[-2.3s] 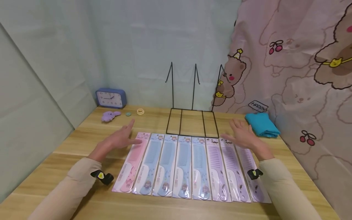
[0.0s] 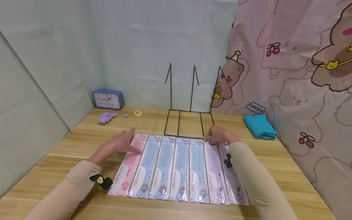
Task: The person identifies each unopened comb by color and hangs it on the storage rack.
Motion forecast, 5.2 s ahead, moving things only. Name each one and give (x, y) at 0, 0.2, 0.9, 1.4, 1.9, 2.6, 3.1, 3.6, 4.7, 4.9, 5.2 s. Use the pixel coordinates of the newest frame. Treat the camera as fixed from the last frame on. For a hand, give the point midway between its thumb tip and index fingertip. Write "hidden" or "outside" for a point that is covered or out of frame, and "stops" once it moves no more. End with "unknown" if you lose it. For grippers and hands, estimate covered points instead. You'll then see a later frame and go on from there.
pink packaged comb: (129, 163) (129, 163) (129, 155) (136, 138) (154, 122) (162, 117) (161, 116) (165, 103) (166, 91) (167, 94) (167, 94)
left hand: (131, 140) (132, 141) (130, 136) (131, 119) (144, 105) (153, 100) (152, 99) (157, 89) (153, 90) (150, 95) (143, 103)

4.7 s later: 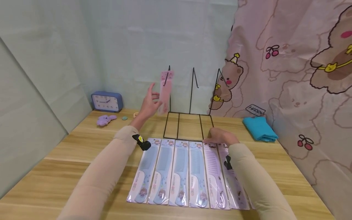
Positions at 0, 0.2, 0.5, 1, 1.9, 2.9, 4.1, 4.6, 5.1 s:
blue packaged comb: (145, 169) (145, 169) (145, 169) (145, 169) (145, 169) (144, 169) (181, 135) (193, 121) (192, 114)
left hand: (152, 92) (149, 97) (142, 105) (143, 124) (148, 144) (148, 149) (173, 116) (186, 103) (183, 99)

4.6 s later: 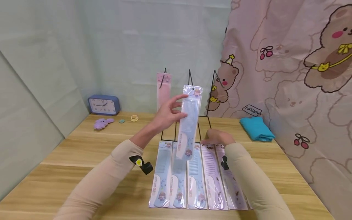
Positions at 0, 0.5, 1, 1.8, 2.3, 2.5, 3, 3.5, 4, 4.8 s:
blue packaged comb: (189, 122) (188, 115) (189, 103) (187, 98) stops
blue packaged comb: (161, 173) (161, 173) (161, 173) (161, 173) (161, 173) (161, 173) (161, 173) (150, 176) (148, 176) (165, 144)
left hand: (182, 104) (179, 100) (179, 93) (171, 99) (159, 129) (156, 138) (158, 144) (155, 148) (152, 154) (161, 126)

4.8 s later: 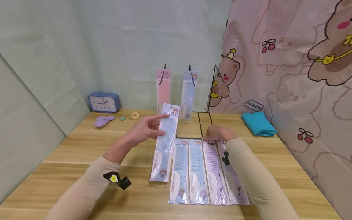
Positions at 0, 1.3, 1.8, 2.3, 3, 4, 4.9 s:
blue packaged comb: (166, 142) (188, 121) (191, 120) (191, 117) (189, 99) (189, 95) (189, 95)
left hand: (161, 124) (184, 103) (185, 105) (185, 101) (183, 89) (171, 111) (174, 144)

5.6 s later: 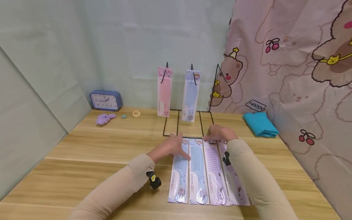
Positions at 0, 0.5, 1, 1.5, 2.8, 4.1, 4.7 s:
blue packaged comb: (180, 169) (180, 170) (173, 155) (187, 130) (189, 103) (190, 94) (190, 94)
left hand: (180, 145) (176, 147) (172, 134) (182, 112) (182, 91) (187, 114) (191, 144)

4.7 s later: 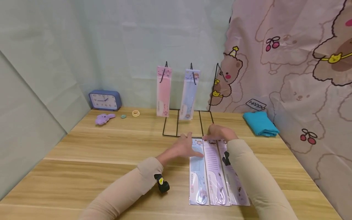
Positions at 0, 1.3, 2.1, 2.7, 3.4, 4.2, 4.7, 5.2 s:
blue packaged comb: (198, 170) (180, 165) (189, 132) (192, 119) (191, 110) (191, 100) (189, 96) (190, 97)
left hand: (191, 144) (182, 151) (183, 121) (184, 110) (184, 101) (182, 91) (182, 98) (171, 124)

